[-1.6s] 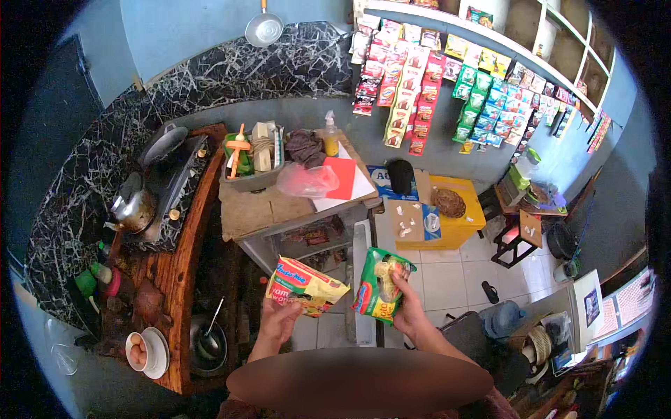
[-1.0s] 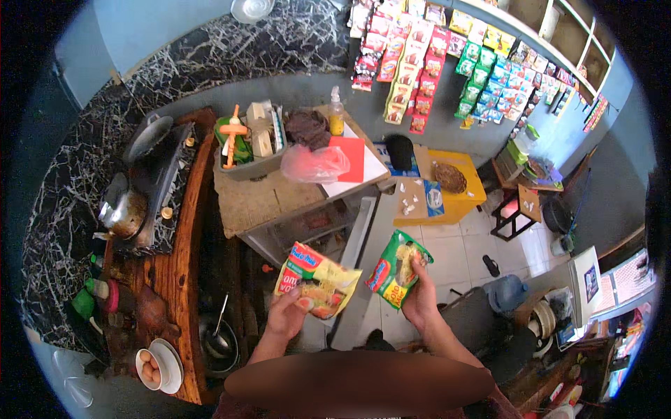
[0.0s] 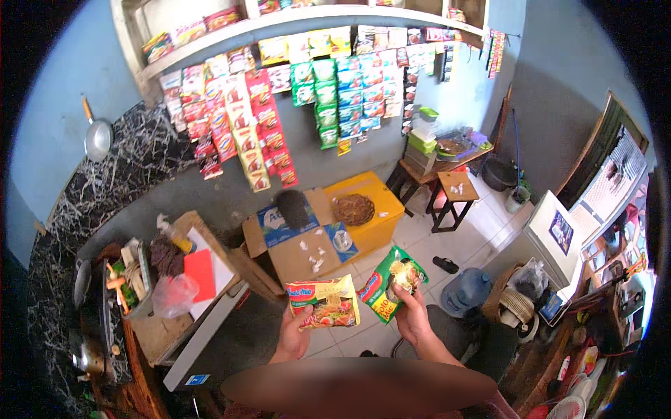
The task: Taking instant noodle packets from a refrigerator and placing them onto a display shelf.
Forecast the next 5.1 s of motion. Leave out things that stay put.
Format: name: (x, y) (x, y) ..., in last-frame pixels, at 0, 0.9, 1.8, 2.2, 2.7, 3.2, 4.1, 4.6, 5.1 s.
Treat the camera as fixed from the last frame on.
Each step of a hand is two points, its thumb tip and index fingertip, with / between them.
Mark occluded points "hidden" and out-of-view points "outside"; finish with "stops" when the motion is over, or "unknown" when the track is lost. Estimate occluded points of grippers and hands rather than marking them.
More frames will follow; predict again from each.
yellow Indomie noodle packet: (324, 303) (395, 193) (457, 139) (459, 114) (465, 88) (481, 49) (462, 13) stops
green Indomie noodle packet: (392, 284) (421, 186) (462, 131) (445, 104) (436, 83) (458, 44) (450, 12) (437, 10) (440, 10)
left hand: (308, 308)/(308, 292) (381, 197)/(382, 193) (448, 139)/(444, 138) (439, 113)/(434, 111) (430, 88)/(417, 82) (454, 52)/(442, 40) (446, 12)/(442, 2) (430, 7)/(427, 0) (433, 13)/(435, 1)
right hand: (397, 287)/(398, 272) (412, 200)/(412, 198) (464, 148)/(471, 144) (464, 118)/(464, 116) (472, 92)/(471, 90) (486, 52)/(484, 46) (463, 12)/(465, 3) (460, 12)/(461, 3) (463, 17)/(459, 9)

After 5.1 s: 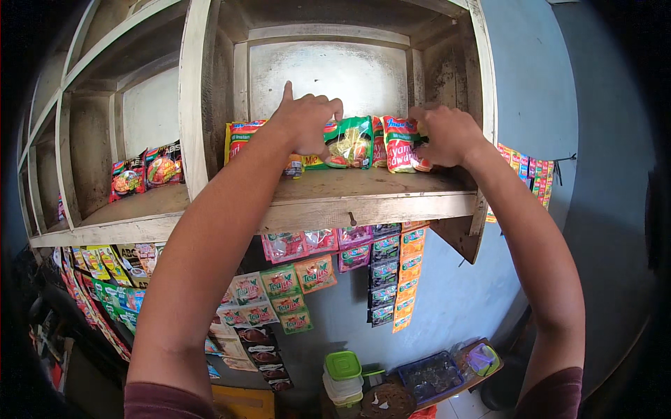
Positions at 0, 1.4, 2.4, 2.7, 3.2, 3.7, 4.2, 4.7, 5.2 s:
yellow Indomie noodle packet: (409, 145) (431, 148) hidden hidden hidden hidden hidden hidden hidden
green Indomie noodle packet: (342, 144) (359, 145) hidden hidden hidden hidden hidden hidden hidden
left hand: (324, 158)/(335, 118) (347, 272)/(360, 218) outside unknown
right hand: (432, 148)/(419, 121) (431, 233)/(432, 195) outside outside outside unknown

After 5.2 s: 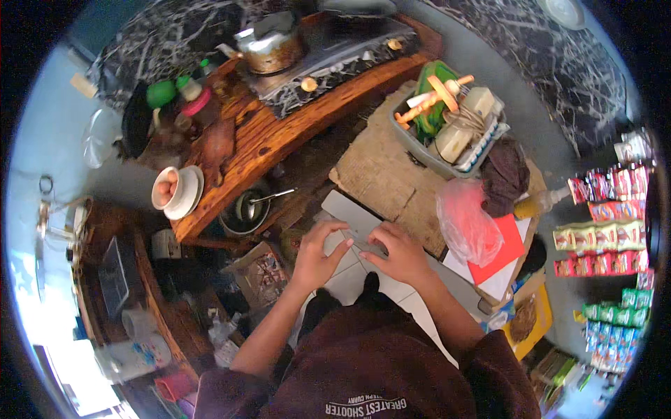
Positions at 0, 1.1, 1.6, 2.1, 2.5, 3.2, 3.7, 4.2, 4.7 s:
grey refrigerator door: (398, 257) (418, 261) (406, 279) (401, 323) (421, 344) (451, 353) (435, 347) stops
black and red noodle packet: hidden hidden hidden hidden hidden hidden hidden (417, 177) (405, 257)
left hand: (349, 240)/(344, 227) (350, 223)/(362, 201) (324, 285)/(332, 261) (320, 375)/(324, 353) (331, 368)/(331, 352) (354, 298)/(352, 291) (402, 201)/(395, 185) (410, 175)/(408, 166) (401, 241)/(399, 234)
right hand: (367, 256)/(376, 244) (352, 230)/(381, 214) (329, 278)/(352, 274) (341, 362)/(351, 358) (378, 403)/(382, 400) (402, 405)/(408, 404) (379, 304)/(383, 303) (376, 298)/(386, 294) (389, 290)/(395, 286)

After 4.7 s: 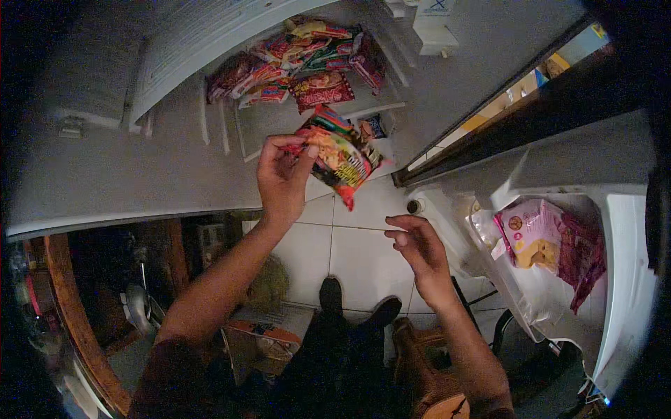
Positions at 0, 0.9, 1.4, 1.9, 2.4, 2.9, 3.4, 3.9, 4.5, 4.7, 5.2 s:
grey refrigerator door: (561, 236) (561, 236) (561, 236) (561, 236) (561, 236) (561, 236) (561, 236) (561, 236) (561, 236) (561, 236) (604, 258)
black and red noodle packet: (338, 155) (261, 134) stops
maroon Indomie rendang packet: (228, 76) (228, 76) (228, 76) (228, 75) (277, 90) (391, 247) (395, 256) (396, 290) outside hidden hidden
maroon Indomie rendang packet: (368, 63) (368, 63) (368, 63) (368, 63) (368, 63) (368, 63) (368, 68) (356, 129) (309, 404) outside hidden
left hand: (307, 145)/(294, 140) (320, 119)/(313, 98) (304, 99)/(296, 77) (247, 87)/(240, 71) (259, 106)/(260, 98) (376, 239)/(385, 211) (382, 87)/(371, 73) (347, 148)/(334, 130) (258, 380)/(254, 348) outside unknown
right hand: (394, 243)/(396, 223) (389, 239)/(390, 217) (388, 236)/(389, 216) (384, 238)/(383, 222) (396, 209)/(378, 214) (406, 230)/(389, 213) (410, 258)/(405, 229) (405, 295)/(409, 258) outside/(470, 368) outside unknown

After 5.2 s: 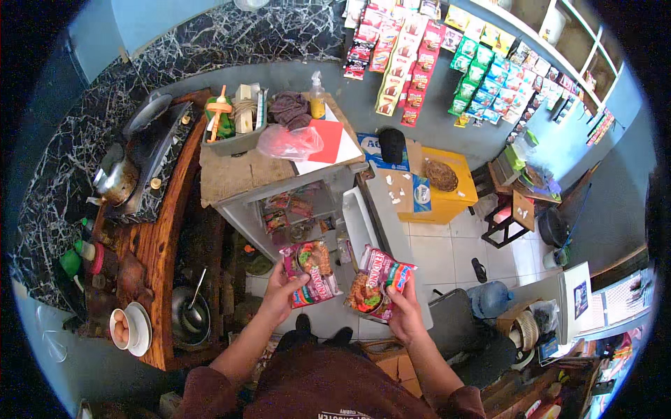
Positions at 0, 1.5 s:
grey refrigerator door: (383, 236) (313, 209)
maroon Indomie rendang packet: (380, 284) (338, 240)
maroon Indomie rendang packet: (310, 273) (273, 238)
left hand: (302, 272)/(299, 256) (262, 239)/(265, 223)
right hand: (389, 288)/(396, 265) (350, 243)/(352, 235)

